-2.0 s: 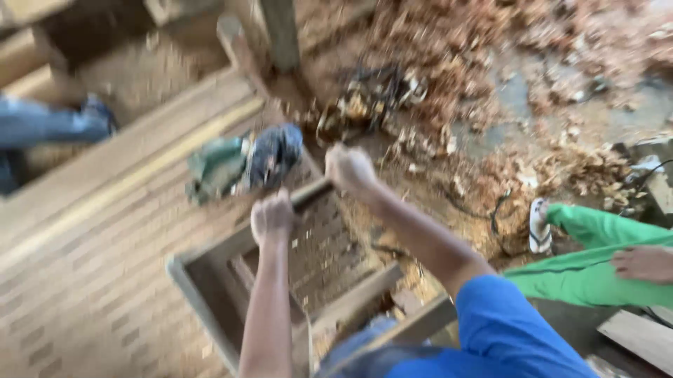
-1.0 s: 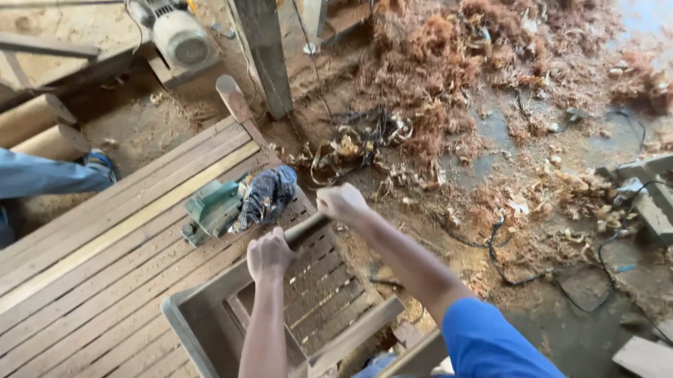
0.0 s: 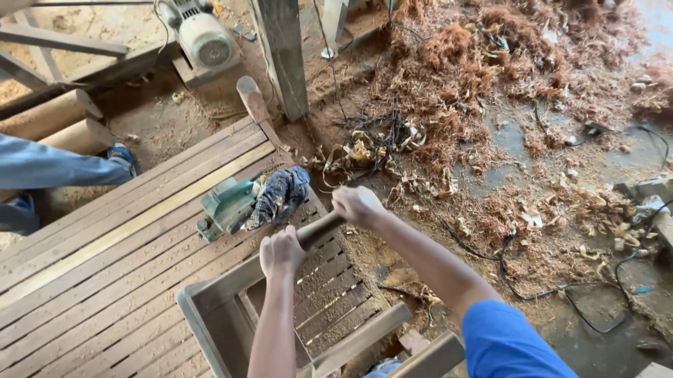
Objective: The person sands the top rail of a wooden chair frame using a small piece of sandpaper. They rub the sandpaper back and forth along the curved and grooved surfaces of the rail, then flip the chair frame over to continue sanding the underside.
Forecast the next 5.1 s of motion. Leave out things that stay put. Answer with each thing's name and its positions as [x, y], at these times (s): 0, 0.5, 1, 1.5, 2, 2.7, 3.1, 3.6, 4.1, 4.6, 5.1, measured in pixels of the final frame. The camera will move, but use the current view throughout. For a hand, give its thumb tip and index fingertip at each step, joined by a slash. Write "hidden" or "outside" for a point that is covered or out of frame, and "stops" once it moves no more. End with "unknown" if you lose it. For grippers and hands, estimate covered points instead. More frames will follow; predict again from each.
wooden chair frame: [303, 336] [303, 339] [301, 341] [304, 342] [304, 346] [311, 341] [320, 340] [308, 343] [308, 340] [301, 342] [296, 344]
small piece of sandpaper: hidden hidden hidden hidden hidden [380, 220] [415, 233] [357, 190] hidden hidden hidden
left hand: [301, 245]/[292, 241] [297, 246]/[294, 240] [297, 243]/[293, 237] [303, 246]/[296, 242] [307, 250]/[294, 241] [322, 243]/[304, 235] [362, 226]/[346, 225] [283, 246]/[277, 251] stops
right hand: [336, 208]/[341, 208] [346, 211]/[350, 213] [346, 192]/[349, 200] [338, 197]/[348, 201] [339, 191]/[348, 196] [395, 230]/[385, 231] [416, 231]/[405, 237] [349, 189]/[354, 197] [350, 201]/[353, 209] [351, 206]/[354, 205] [331, 198]/[338, 204]

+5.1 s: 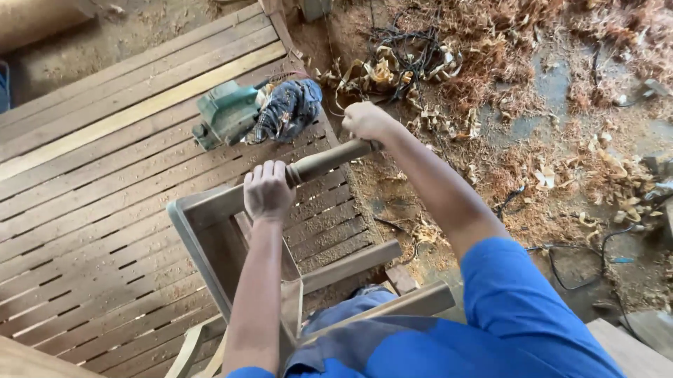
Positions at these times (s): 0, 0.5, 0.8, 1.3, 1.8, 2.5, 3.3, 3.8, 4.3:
wooden chair frame: [288, 271] [273, 275] [266, 281] [266, 290] [267, 288] [272, 293] [268, 288] stops
left hand: [287, 174]/[281, 174] [279, 198]/[257, 174] [253, 191]/[247, 179] [258, 195]/[249, 183] [257, 195]/[250, 182] [267, 196]/[255, 183] stops
right hand: [345, 125]/[351, 134] [295, 155]/[300, 163] [290, 164]/[293, 164] [277, 155]/[288, 158] [279, 149]/[288, 156] [270, 161]/[291, 157] [268, 160]/[278, 172] [275, 174]/[282, 178] [275, 150]/[288, 157]

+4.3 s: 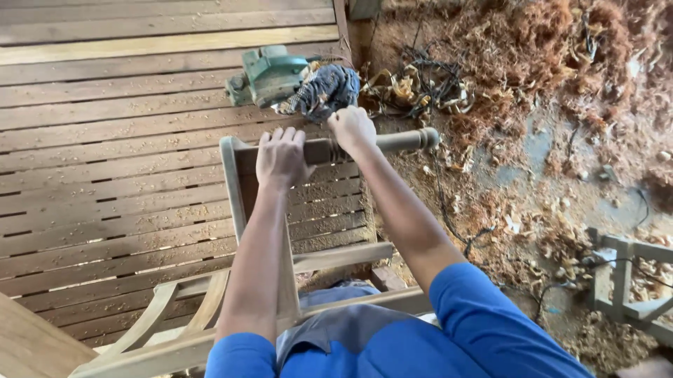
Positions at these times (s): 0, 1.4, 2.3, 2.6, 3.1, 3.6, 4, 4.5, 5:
wooden chair frame: [286, 248] [285, 249] [285, 247] [286, 249] [286, 247] [285, 250] [283, 247] [272, 232] [273, 250]
small piece of sandpaper: hidden hidden hidden [322, 102] [320, 116] [327, 130] [348, 126] [376, 122] [333, 133]
left hand: [306, 164]/[298, 145] [299, 156]/[297, 143] [301, 159]/[298, 143] [308, 162]/[298, 142] [305, 160]/[299, 142] [304, 161]/[298, 142] [304, 155]/[303, 139] [343, 153]/[346, 146] [265, 149]/[238, 126]
right hand: [331, 117]/[337, 129] [350, 128]/[354, 132] [325, 122]/[336, 128] [322, 121]/[315, 104] [333, 137]/[321, 124] [335, 135]/[324, 130] [342, 156]/[328, 135] [362, 126]/[376, 118] [334, 136]/[328, 133]

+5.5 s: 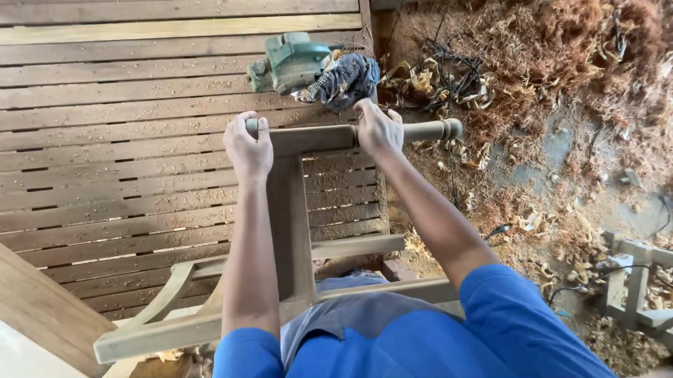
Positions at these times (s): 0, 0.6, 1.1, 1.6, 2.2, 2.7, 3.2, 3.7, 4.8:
small piece of sandpaper: [359, 113] [348, 112] [350, 90] [346, 102] [354, 133] [368, 157] [369, 112] [353, 108] [351, 114]
left hand: [261, 118]/[253, 113] [249, 115]/[251, 116] [253, 114]/[253, 118] [254, 114]/[253, 119] [255, 115]/[242, 112] [370, 166]/[366, 165] [280, 127]/[251, 117] [271, 119]/[239, 119] [271, 122]/[246, 126]
right hand: [364, 117]/[356, 112] [360, 114]/[340, 110] [351, 96]/[354, 80] [342, 110]/[341, 98] [361, 136]/[354, 121] [371, 150]/[370, 144] [354, 113]/[363, 115] [349, 110]/[357, 113] [348, 117]/[356, 123]

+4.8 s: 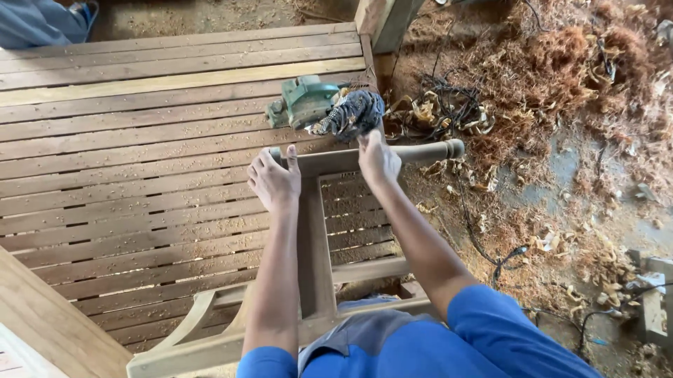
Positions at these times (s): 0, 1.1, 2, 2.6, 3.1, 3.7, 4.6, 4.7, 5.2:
small piece of sandpaper: [363, 139] [372, 178] [368, 179] [371, 138] [327, 165] [350, 164] hidden hidden hidden
left hand: [292, 148]/[270, 153] [290, 148]/[268, 156] [287, 147]/[268, 157] [288, 146]/[270, 156] [286, 145]/[270, 155] [286, 142]/[272, 154] [280, 149]/[273, 154] stops
right hand: [360, 141]/[367, 147] [365, 169]/[370, 170] [364, 175]/[368, 182] [364, 137]/[371, 141] [322, 166]/[319, 160] [341, 165]/[338, 170] [341, 139]/[350, 142] [302, 146]/[310, 147] [350, 137]/[356, 137]

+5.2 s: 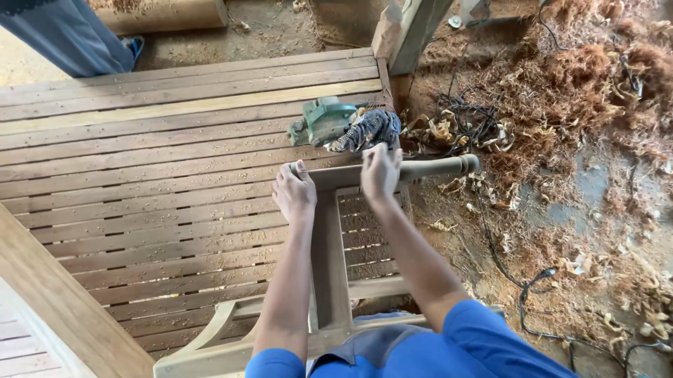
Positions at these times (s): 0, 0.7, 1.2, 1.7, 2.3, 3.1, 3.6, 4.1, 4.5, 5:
left hand: [299, 161]/[293, 169] [297, 164]/[292, 172] [295, 165]/[293, 173] [300, 168]/[288, 162] [399, 176]/[394, 166] [285, 154]/[307, 164] [296, 172]/[305, 197] [272, 257]/[289, 276] [309, 318]/[313, 329] [288, 158]/[285, 150]
right hand: [367, 153]/[373, 152] [311, 176]/[311, 164] [315, 179]/[307, 168] [360, 168]/[365, 173] [465, 201]/[466, 204] [386, 166]/[384, 165] [399, 220]/[397, 198] [395, 252]/[383, 225] [416, 286]/[400, 263] [416, 301]/[406, 280]

